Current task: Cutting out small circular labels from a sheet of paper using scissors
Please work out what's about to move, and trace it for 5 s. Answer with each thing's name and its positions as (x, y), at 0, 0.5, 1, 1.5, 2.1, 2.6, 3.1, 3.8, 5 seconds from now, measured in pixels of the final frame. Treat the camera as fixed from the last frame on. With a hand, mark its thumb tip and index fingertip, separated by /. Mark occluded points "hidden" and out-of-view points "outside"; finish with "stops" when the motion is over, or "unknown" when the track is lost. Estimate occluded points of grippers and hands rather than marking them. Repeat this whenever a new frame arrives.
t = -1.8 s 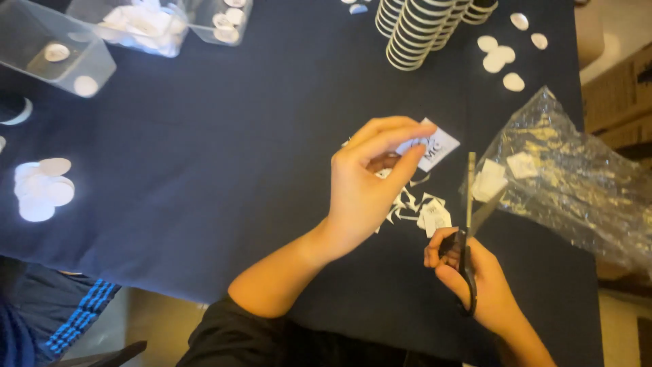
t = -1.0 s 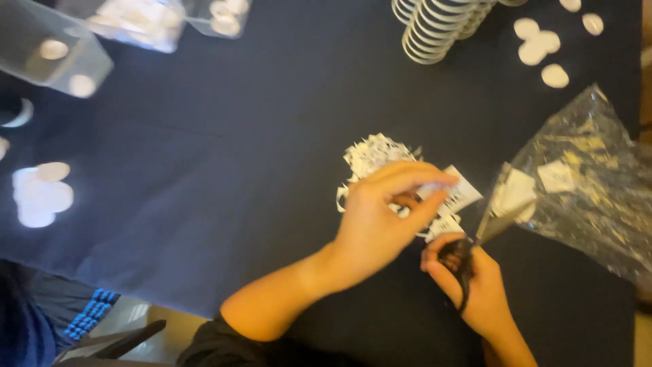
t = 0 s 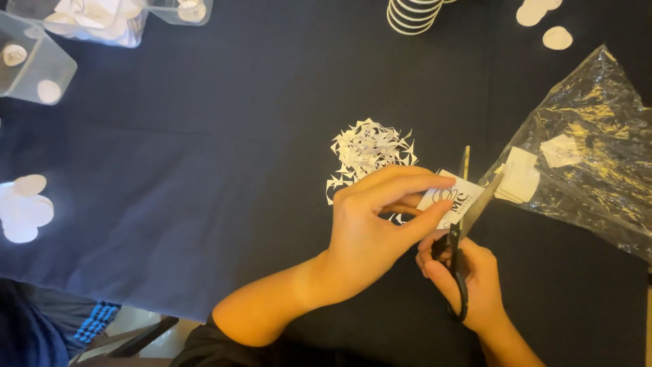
black-handled scissors: (457, 233) (467, 240) (467, 241) (464, 239) (466, 243) stops
white paper label with MC logo: (450, 199) (460, 210) (460, 212) (456, 211) (456, 213) (459, 213) (461, 213) (458, 215) (444, 209)
left hand: (445, 201)/(447, 180) (454, 213)/(453, 205) (455, 217)/(455, 205) (452, 216)/(450, 203) (453, 218)/(453, 206) (454, 214)/(453, 204) (456, 219)/(455, 206) (454, 218)/(453, 205) (444, 210)/(450, 202)
right hand: (427, 263)/(427, 258) (435, 261)/(443, 269) (436, 260)/(442, 269) (431, 259)/(438, 268) (434, 265)/(443, 273) (436, 265)/(444, 279) (435, 265)/(447, 280) (433, 262)/(441, 276) (435, 264)/(441, 272)

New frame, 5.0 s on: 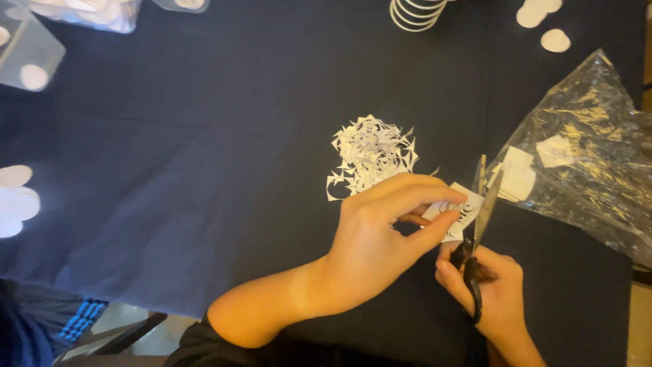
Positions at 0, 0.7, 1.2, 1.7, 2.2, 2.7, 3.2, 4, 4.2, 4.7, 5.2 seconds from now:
left hand: (454, 210)/(461, 202) (459, 218)/(458, 194) (458, 219)/(457, 198) (457, 222)/(459, 201) (452, 221)/(461, 200) (446, 225)/(455, 202) (441, 222)/(451, 202) (448, 217)/(452, 199) (447, 217)/(449, 197) stops
right hand: (437, 262)/(443, 271) (444, 260)/(442, 258) (445, 260)/(443, 264) (442, 263)/(448, 276) (441, 264)/(449, 280) (442, 265)/(447, 280) (443, 266)/(452, 280) (438, 267)/(438, 263) (437, 272)/(438, 265) (437, 266)/(438, 265) (437, 267)/(443, 275)

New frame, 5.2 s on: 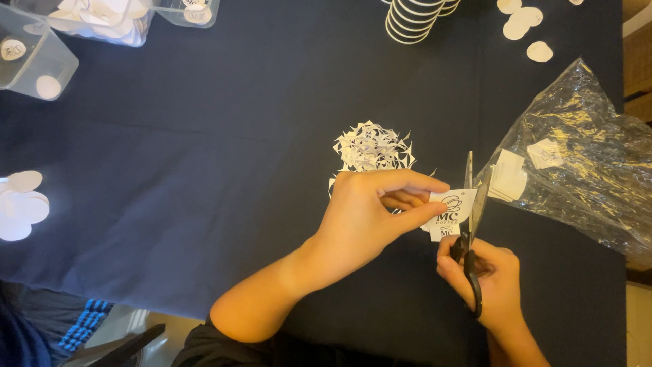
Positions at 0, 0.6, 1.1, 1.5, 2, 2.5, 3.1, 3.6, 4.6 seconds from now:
left hand: (442, 209)/(445, 190) (446, 209)/(447, 184) (455, 223)/(460, 187) (454, 222)/(457, 187) (452, 219)/(455, 180) (446, 220)/(454, 190) (447, 215)/(457, 185) (445, 212)/(454, 190) (442, 208)/(454, 191)

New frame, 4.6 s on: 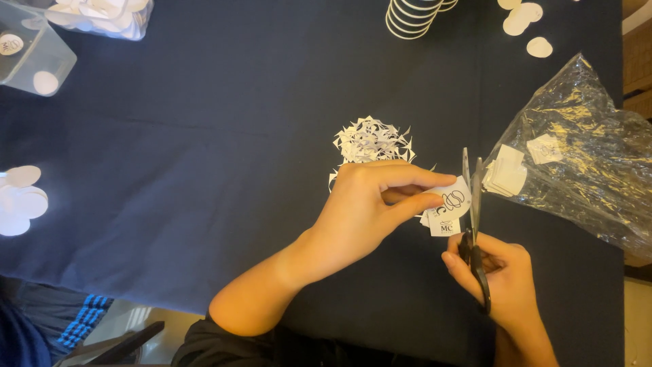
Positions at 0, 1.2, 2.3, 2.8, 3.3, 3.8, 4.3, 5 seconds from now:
black-handled scissors: (472, 233) (421, 213) (417, 230) (414, 231) (415, 232) (416, 232) stops
white paper label with MC logo: (449, 199) (371, 176) (400, 205) (396, 204) (395, 203) (393, 202) (390, 198) (390, 196)
left hand: (441, 200)/(454, 183) (366, 175)/(368, 168) (395, 216)/(392, 199) (394, 218)/(389, 198) (393, 216)/(388, 198) (391, 213)/(388, 197) (388, 210)/(383, 189) (389, 209)/(376, 182)
right hand: (442, 255)/(454, 266) (404, 234)/(402, 237) (395, 256)/(394, 253) (391, 256)/(396, 261) (392, 254)/(399, 263) (393, 253)/(401, 265) (400, 255)/(405, 263) (400, 256)/(406, 264)

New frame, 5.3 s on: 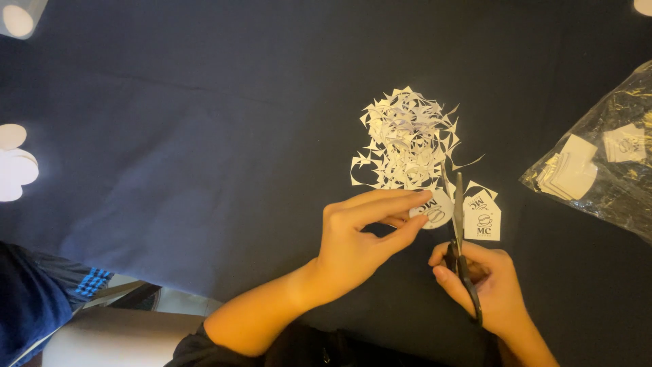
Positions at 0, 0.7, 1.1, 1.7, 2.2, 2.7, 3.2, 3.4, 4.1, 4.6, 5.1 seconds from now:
white paper label with MC logo: (431, 208) (433, 211) (434, 210) (435, 213) (440, 211) (443, 214) (443, 217) (441, 217) stops

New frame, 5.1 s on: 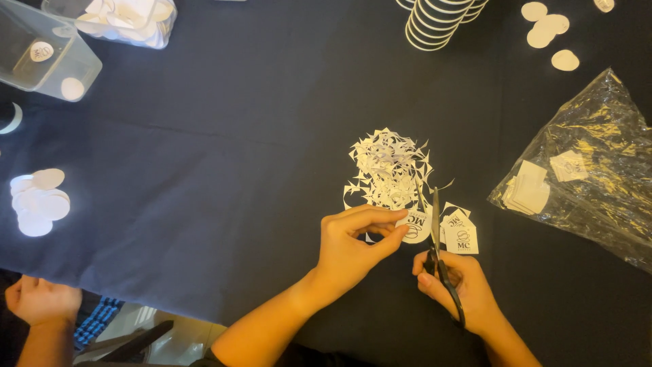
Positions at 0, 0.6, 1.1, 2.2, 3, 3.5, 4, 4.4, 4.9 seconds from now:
black-handled scissors: (434, 252) (435, 251) (436, 249) (437, 247) (446, 245) (447, 243) (444, 242) (439, 243) (442, 249)
left hand: (406, 229)/(405, 213) (406, 230)/(405, 213) (406, 230)/(405, 213) (401, 221)/(399, 204) (389, 219)/(408, 203) (410, 228)/(410, 206) (419, 243)/(413, 220) (410, 232)/(401, 199) (414, 236)/(412, 214)
right hand: (415, 275)/(416, 277) (415, 274)/(420, 281) (418, 273)/(423, 280) (419, 268)/(426, 277) (425, 267)/(429, 277) (425, 265)/(428, 275) (422, 264)/(427, 274) (417, 267)/(420, 271) (421, 270)/(417, 267)

